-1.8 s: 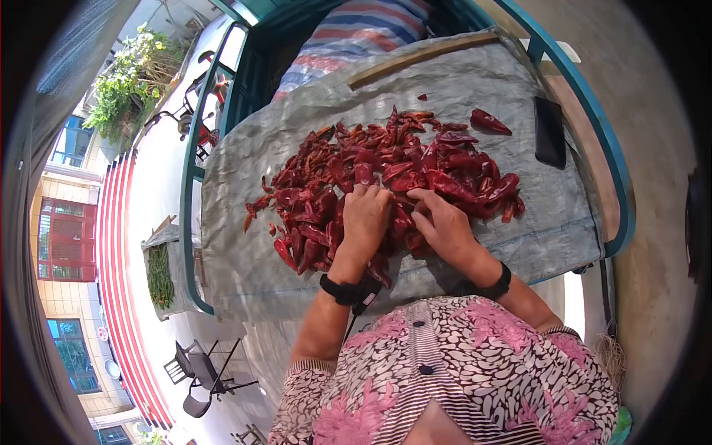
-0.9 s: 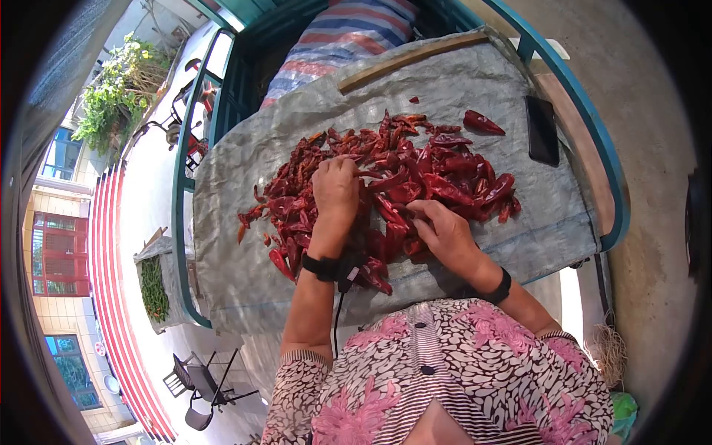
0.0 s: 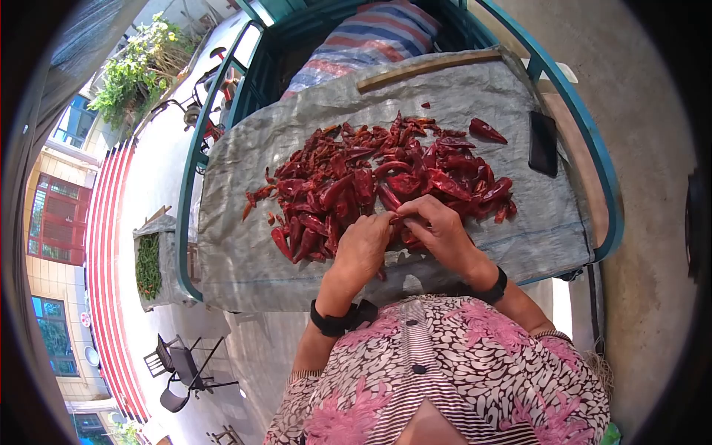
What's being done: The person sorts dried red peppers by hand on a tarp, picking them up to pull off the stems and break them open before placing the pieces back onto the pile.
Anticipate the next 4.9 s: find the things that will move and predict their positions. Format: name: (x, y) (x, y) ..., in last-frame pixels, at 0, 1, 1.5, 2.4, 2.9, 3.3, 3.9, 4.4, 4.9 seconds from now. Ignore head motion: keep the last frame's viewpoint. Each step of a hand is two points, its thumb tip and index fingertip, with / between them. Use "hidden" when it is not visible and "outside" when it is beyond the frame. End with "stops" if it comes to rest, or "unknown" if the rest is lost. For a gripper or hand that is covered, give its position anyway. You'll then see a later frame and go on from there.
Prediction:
broad dark red dried pepper: hidden hidden hidden hidden hidden hidden (368, 207) (393, 220) (397, 223)
left hand: (387, 232)/(389, 212) (363, 221)/(340, 198) (360, 219)/(337, 195) (369, 228)/(363, 208) (366, 218)/(360, 204) (369, 223)/(360, 200) (366, 222)/(360, 201) (388, 236)/(373, 211) (377, 237)/(371, 226)
right hand: (411, 223)/(403, 210) (392, 201)/(392, 193) (386, 199)/(385, 193) (390, 175)/(396, 172) (386, 235)/(391, 236) (393, 224)/(389, 204) (413, 212)/(415, 193) (415, 229)/(419, 209) (409, 244)/(412, 226)

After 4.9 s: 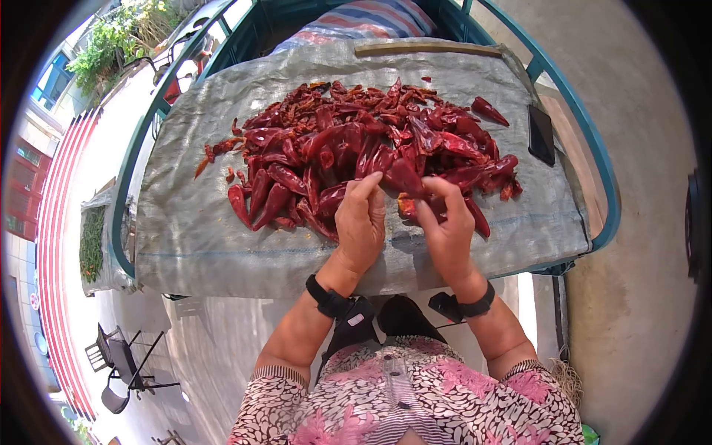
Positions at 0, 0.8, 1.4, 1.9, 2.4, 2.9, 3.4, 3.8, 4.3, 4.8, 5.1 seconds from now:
broad dark red dried pepper: (405, 178) hidden hidden hidden hidden (409, 162) (423, 131) (424, 133) (395, 133) (361, 135) (378, 151)
left hand: (380, 191)/(377, 173) (326, 146)/(357, 156) (306, 155)/(343, 157) (307, 154)/(344, 156) (329, 154)/(348, 162) (394, 165)/(388, 157) (369, 152)/(380, 157) (358, 136)/(371, 137) (391, 133)/(400, 128) (332, 108)/(348, 101) (353, 121)/(370, 107)
right hand: (417, 207)/(426, 182) (400, 188)/(411, 177) (401, 170)/(410, 168) (404, 164)/(411, 169) (407, 158)/(412, 162) (418, 156)/(419, 161) (436, 123)/(438, 142) (441, 130)/(429, 141) (411, 152)/(408, 149) (421, 188)/(422, 169) (428, 180)/(430, 162)

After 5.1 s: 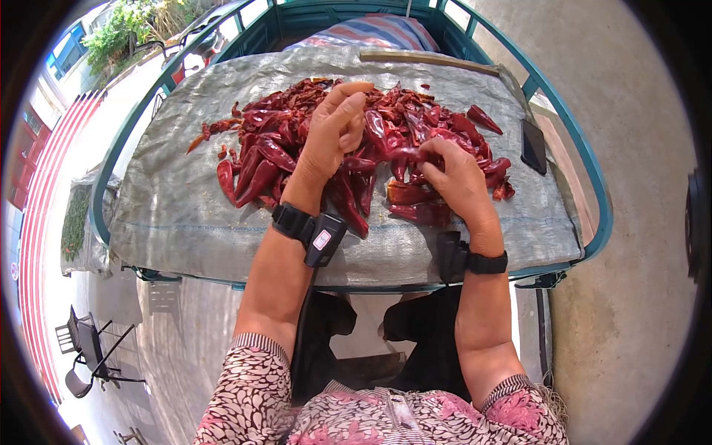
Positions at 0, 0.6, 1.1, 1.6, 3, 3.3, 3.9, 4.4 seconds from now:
dried red pepper with orange end: (407, 194) (401, 193) (404, 141) (375, 141) stops
dark red dried pepper: (421, 214) (421, 214) (421, 214) (421, 214) (362, 121) (370, 118) hidden hidden
long pointed dried red pepper: (349, 206) (349, 206) (349, 206) (349, 206) (346, 199) (356, 180) (382, 143) hidden
left hand: (354, 95)/(372, 87) (362, 98)/(357, 77) (403, 134)/(410, 126) (362, 101)/(377, 91) (338, 86)/(349, 88) (359, 94)/(369, 99) (375, 104)/(378, 109) (384, 114)/(387, 108)
right hand: (422, 167)/(425, 151) (397, 187)/(394, 168) (418, 127)/(421, 128) (415, 213)/(419, 195) (350, 197)/(368, 190) (367, 188)/(375, 183) (401, 159)/(402, 165) (417, 193)/(416, 174)

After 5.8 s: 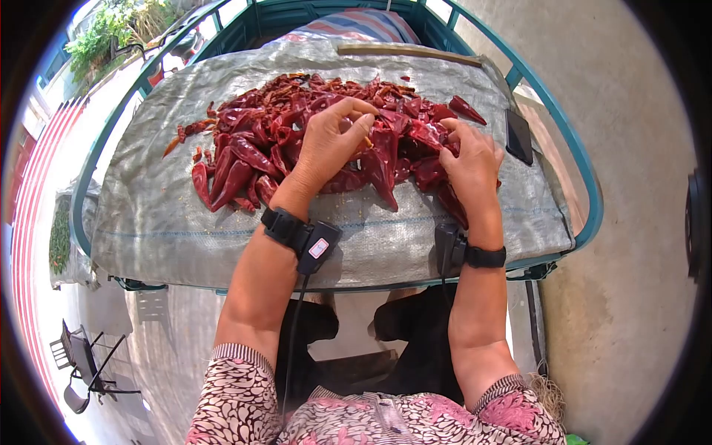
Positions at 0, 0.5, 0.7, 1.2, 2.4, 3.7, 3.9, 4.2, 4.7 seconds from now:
bright red dried pepper: hidden hidden hidden hidden (452, 123) (450, 126) (446, 127) (413, 124) (382, 114)
left hand: (371, 119)/(374, 114) (375, 124)/(377, 120) (378, 130)/(381, 110) (380, 128)/(372, 123) (367, 118)/(368, 128) (374, 115)/(374, 108) (383, 127)/(383, 118) (393, 136)/(392, 123) (363, 104)/(360, 94)
right hand: (442, 150)/(444, 123) (425, 143)/(427, 124) (446, 127)/(453, 112) (417, 132)/(431, 115) (441, 150)/(450, 150) (453, 140)/(462, 131) (460, 129)/(460, 119) (439, 128)/(435, 115) (411, 158)/(413, 141)

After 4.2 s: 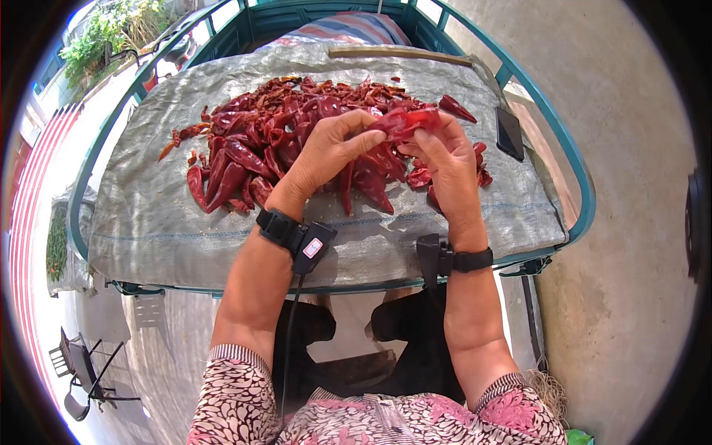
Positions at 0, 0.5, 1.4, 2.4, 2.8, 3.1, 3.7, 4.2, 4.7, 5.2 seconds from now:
bright red dried pepper: (403, 122) (372, 114) hidden hidden hidden hidden hidden hidden hidden hidden
tapered dark red dried pepper: (434, 199) (434, 199) (434, 199) (434, 199) (434, 199) (434, 199) (434, 199) (434, 199) (449, 169) (407, 145)
left hand: (383, 135)/(382, 122) (353, 104)/(350, 95) (375, 123)/(379, 116) (383, 142)/(384, 113) (382, 134)/(382, 110) (382, 135)/(382, 119) (382, 132)/(387, 116) (377, 127)/(386, 110) (385, 137)/(394, 123) (389, 139)/(394, 121)
right hand: (427, 125)/(424, 113) (402, 156)/(403, 140) (444, 141)/(448, 131) (433, 139)/(441, 131) (417, 158)/(425, 141) (422, 154)/(426, 143) (402, 146)/(405, 137) (447, 141)/(449, 136) (444, 181)/(448, 152) (404, 152)/(402, 122)

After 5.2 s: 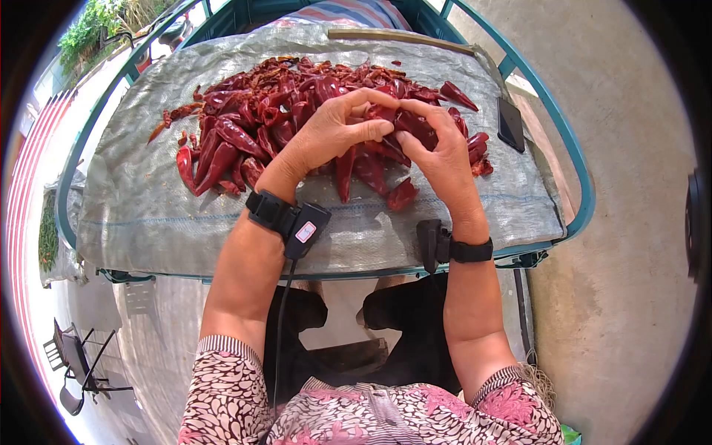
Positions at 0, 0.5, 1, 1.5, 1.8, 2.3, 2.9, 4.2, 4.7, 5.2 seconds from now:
wide glossy dried red pepper: hidden hidden hidden hidden hidden (468, 143) (410, 118) (401, 124) (403, 132) hidden
left hand: (391, 121)/(397, 102) (366, 90)/(372, 73) (383, 117)/(388, 107) (387, 126)/(387, 123) (383, 123)/(386, 122) (389, 131)/(395, 121) (394, 125)/(391, 93) (385, 121)/(393, 93) (392, 133)/(400, 106) (376, 105)/(384, 97)
right hand: (406, 135)/(405, 104) (418, 122)/(412, 101) (492, 113)/(493, 103) (400, 131)/(405, 109) (476, 122)/(481, 117) (449, 149)/(462, 150) (424, 140)/(419, 126) (461, 123)/(458, 124) (440, 140)/(440, 132) (424, 135)/(417, 131)

